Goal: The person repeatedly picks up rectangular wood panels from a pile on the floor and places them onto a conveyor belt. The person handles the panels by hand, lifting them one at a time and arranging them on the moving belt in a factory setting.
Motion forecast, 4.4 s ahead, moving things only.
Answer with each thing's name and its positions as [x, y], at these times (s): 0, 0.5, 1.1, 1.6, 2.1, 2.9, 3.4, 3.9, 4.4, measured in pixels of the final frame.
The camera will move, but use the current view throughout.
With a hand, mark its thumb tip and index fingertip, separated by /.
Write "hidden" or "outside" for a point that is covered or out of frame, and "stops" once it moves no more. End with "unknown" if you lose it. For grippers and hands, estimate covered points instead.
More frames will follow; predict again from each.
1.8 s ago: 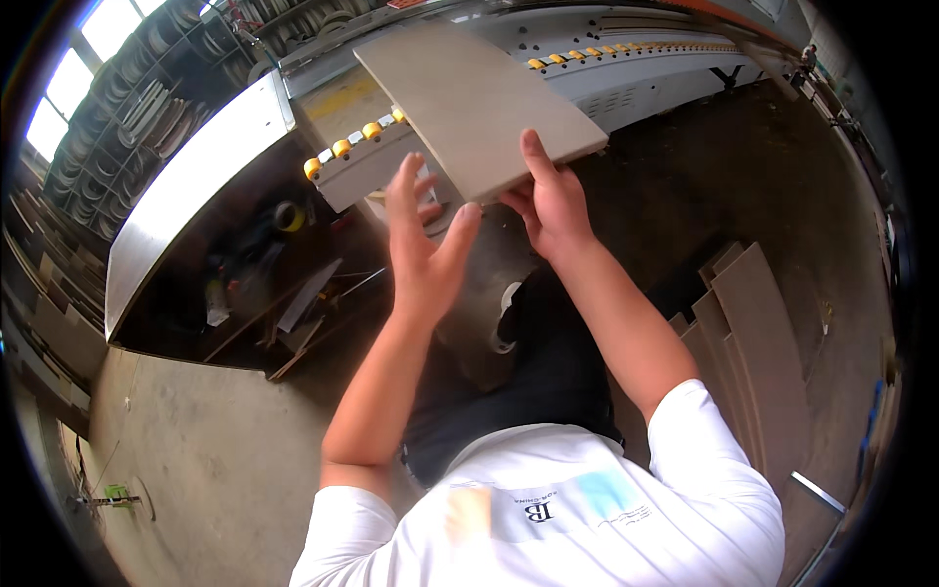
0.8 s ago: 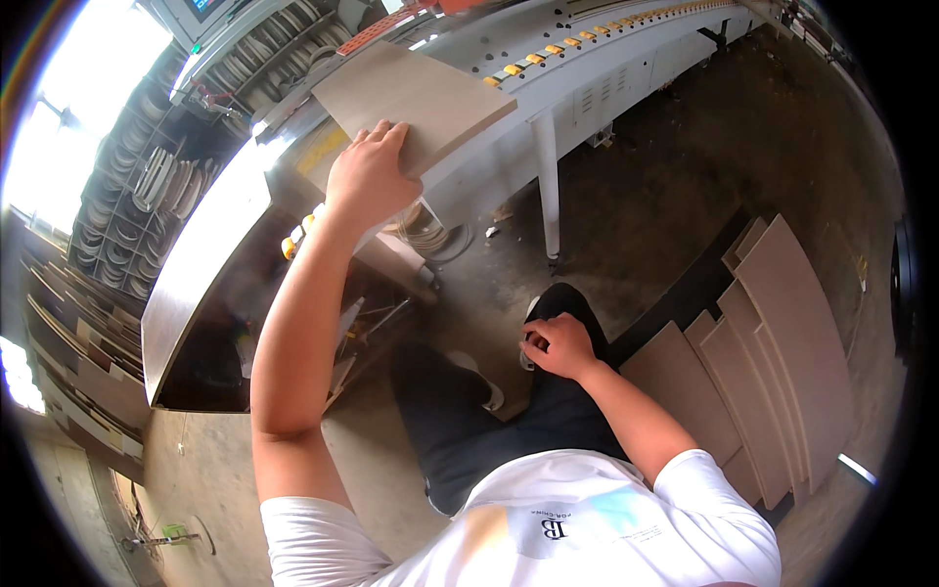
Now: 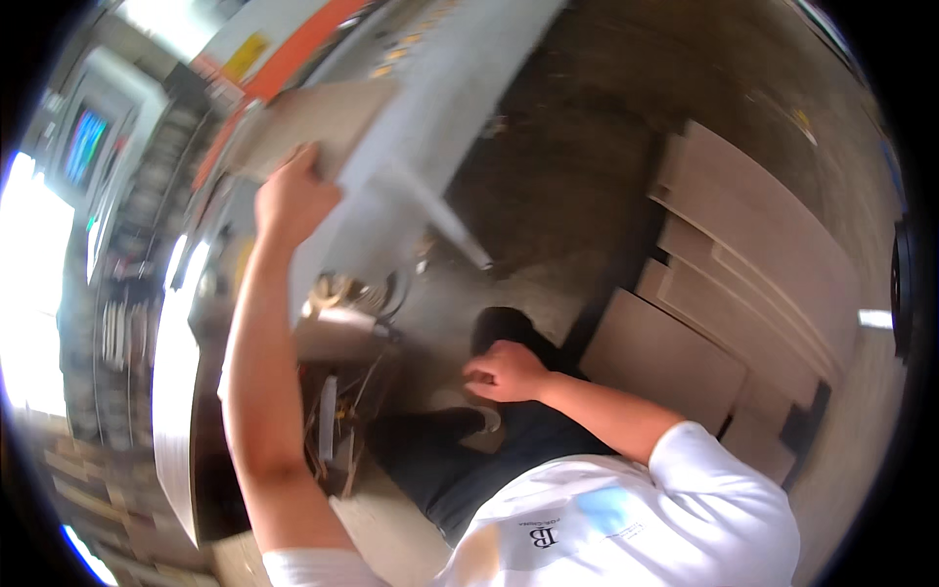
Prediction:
small wood panel: [311, 126] outside outside outside outside outside outside outside hidden
long wide wood panel: [763, 232] [763, 232] [769, 229] [747, 270] [722, 291] [614, 326] [512, 294] [459, 265] [397, 336]
left hand: [333, 187]/[321, 152] [504, 324]/[510, 286] [555, 383]/[560, 368] [583, 359]/[577, 336] [583, 325]/[577, 320] [407, 422]/[423, 391] [301, 401]/[312, 375] [311, 376]/[311, 337] [353, 451]/[305, 408]
right hand: [472, 386]/[471, 374] [574, 307]/[575, 301] [697, 224]/[689, 223] [670, 312]/[658, 316] [611, 355]/[602, 361] [786, 334]/[785, 345] [765, 343]/[748, 343] [777, 332]/[761, 321] [663, 493]/[655, 476]

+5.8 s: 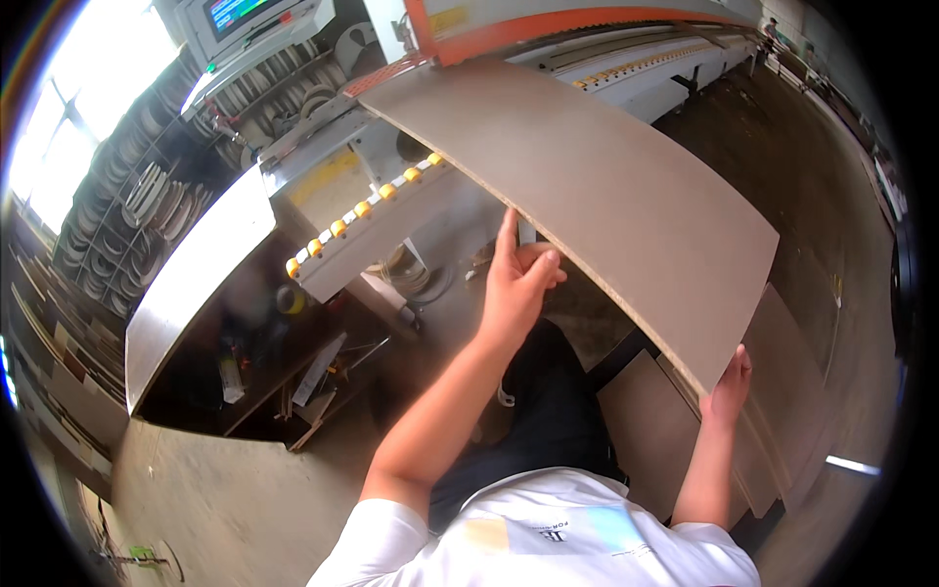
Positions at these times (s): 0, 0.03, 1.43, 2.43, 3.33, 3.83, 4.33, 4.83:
long wide wood panel: [599, 198] [603, 195] [733, 61] stops
medium wood panel: [788, 379] [788, 379] [779, 378] [738, 392] [700, 394] [666, 369] [584, 294] [498, 246]
left hand: [556, 253]/[516, 214] [568, 266]/[536, 227] [591, 408]/[599, 404] [618, 401]/[615, 386] [628, 372]/[627, 374] [589, 378]/[599, 370] [549, 376]/[552, 360] [433, 307]/[435, 284]
right hand: [737, 350]/[722, 346] [737, 347]/[723, 343] [705, 404]/[729, 397] [694, 423]/[685, 427] [756, 475]/[759, 486] [724, 480]/[708, 480] [701, 415]/[684, 410] [652, 359]/[627, 350]

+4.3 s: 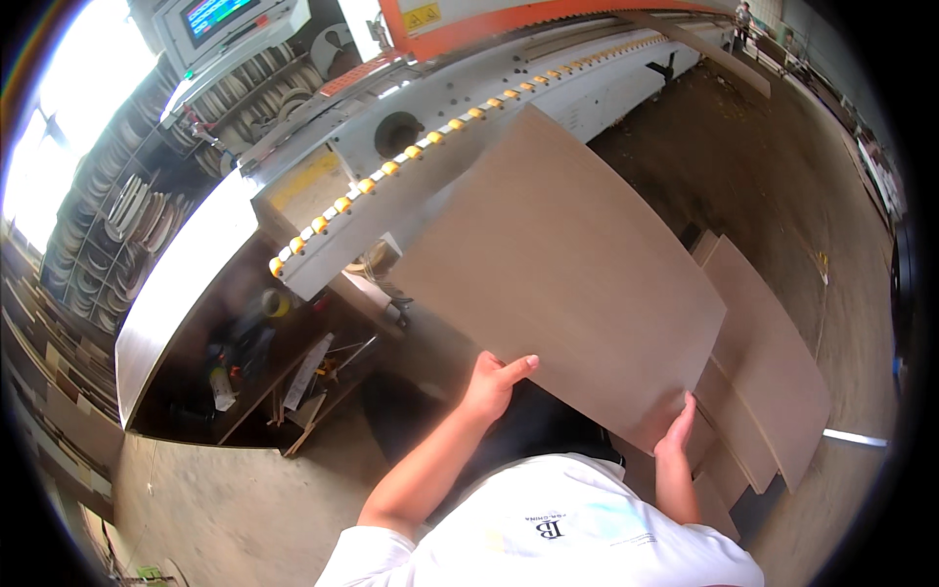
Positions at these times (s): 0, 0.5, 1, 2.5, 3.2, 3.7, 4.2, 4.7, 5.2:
medium wood panel: [565, 279] [475, 235] [435, 228] [458, 149] [639, 86] [639, 86] [639, 86] [639, 86] hidden
left hand: [535, 360]/[537, 345] [414, 298]/[415, 275] [429, 342]/[396, 295] [500, 262]/[441, 221] [553, 356]/[554, 352] [583, 383]/[577, 383] stops
right hand: [691, 393]/[675, 390] [637, 338]/[612, 331] [563, 345]/[545, 336] [544, 205]/[530, 221] [571, 358]/[572, 358] [701, 355]/[714, 350] [713, 370]/[733, 367] [693, 399]/[713, 393] [672, 342]/[658, 344]

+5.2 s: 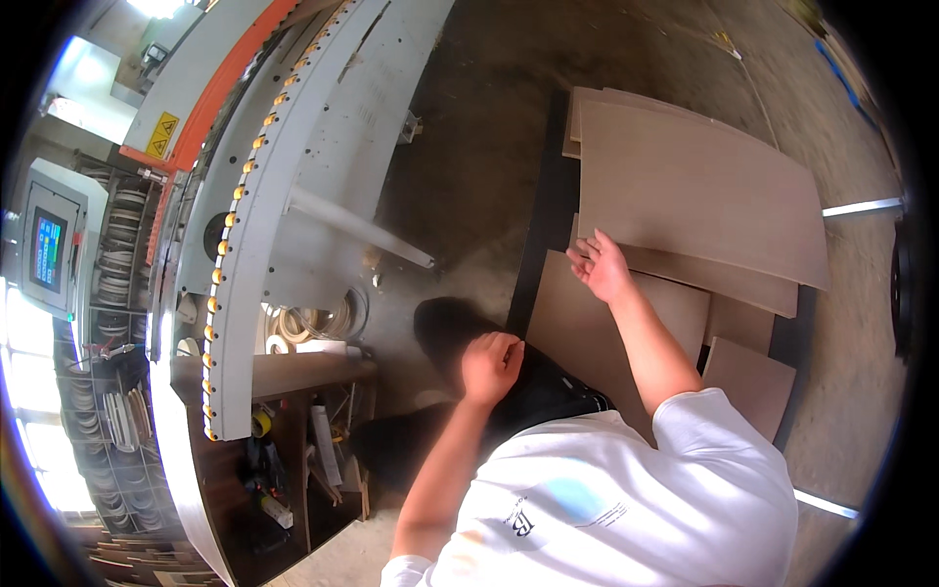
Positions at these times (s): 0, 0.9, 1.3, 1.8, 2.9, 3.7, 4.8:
large wood panel: [701, 194] [700, 220] [695, 242] [680, 246] [582, 283] [511, 264] [366, 318]
left hand: [519, 344]/[514, 344] [516, 342]/[511, 344] [512, 350]/[510, 349] [524, 354]/[522, 352] [507, 336]/[514, 327] [449, 367]/[451, 341] [296, 445]/[281, 406]
right hand: [599, 232]/[590, 238] [609, 297]/[604, 301] [694, 307]/[682, 315] [671, 306]/[656, 313] [751, 284]/[764, 276] [764, 330]/[750, 331] [701, 367]/[691, 356]

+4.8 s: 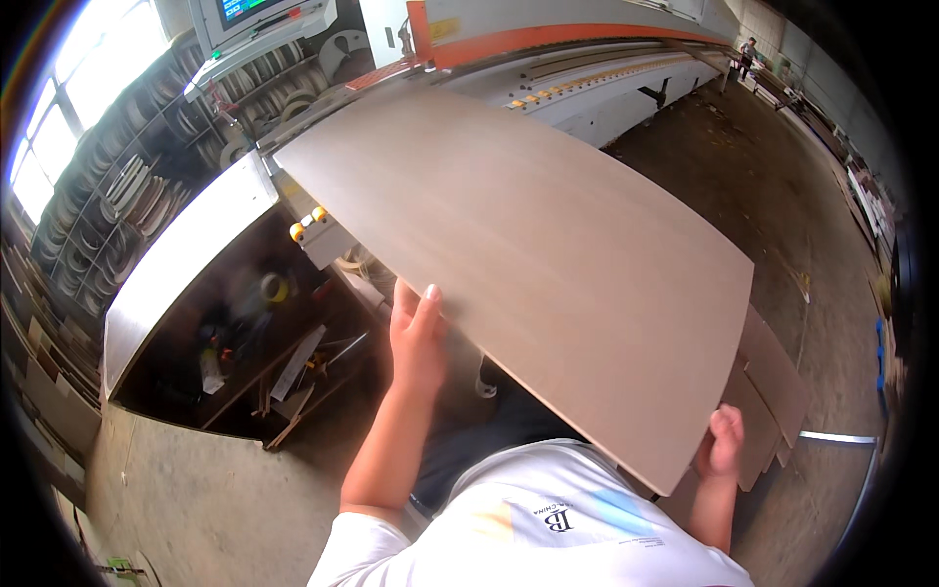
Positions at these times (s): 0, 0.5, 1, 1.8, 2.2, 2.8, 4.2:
large wood panel: [540, 257] [506, 271] [539, 237] [614, 186] [692, 74] stops
narrow wood panel: [743, 362] [743, 362] [743, 362] [743, 362] [743, 362] [721, 385] [717, 346]
left hand: [433, 288]/[421, 260] [415, 316]/[371, 284] [468, 282]/[416, 251] [592, 338]/[593, 324] [580, 387]/[586, 381] [579, 389]/[584, 384] [633, 386]/[624, 397]
right hand: [718, 418]/[711, 413] [643, 453]/[636, 443] [684, 399]/[675, 403] [666, 337]/[652, 333] [655, 402]/[644, 404] [709, 439]/[702, 443] [661, 432]/[648, 438]

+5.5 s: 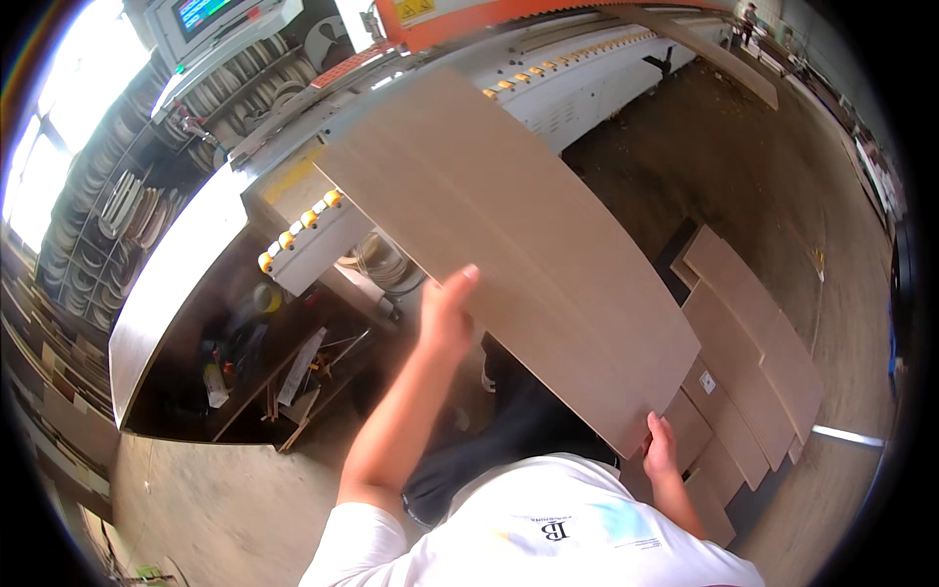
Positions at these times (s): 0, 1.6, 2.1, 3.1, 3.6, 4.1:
narrow wood panel: [516, 249] [467, 179] [520, 133] [553, 73] hidden hidden
wood strip with label: [725, 414] [725, 414] [725, 414] [708, 390] [707, 372] [704, 372]
left hand: [472, 273]/[475, 254] [465, 248]/[408, 224] [526, 186]/[475, 157] [560, 377]/[564, 367] [585, 373]/[588, 349] [608, 391]/[613, 348]
right hand: [652, 417]/[640, 412] [546, 277]/[534, 286] [575, 237]/[561, 243] [654, 354]/[664, 327] [654, 353]/[667, 325] [641, 364]/[659, 332]

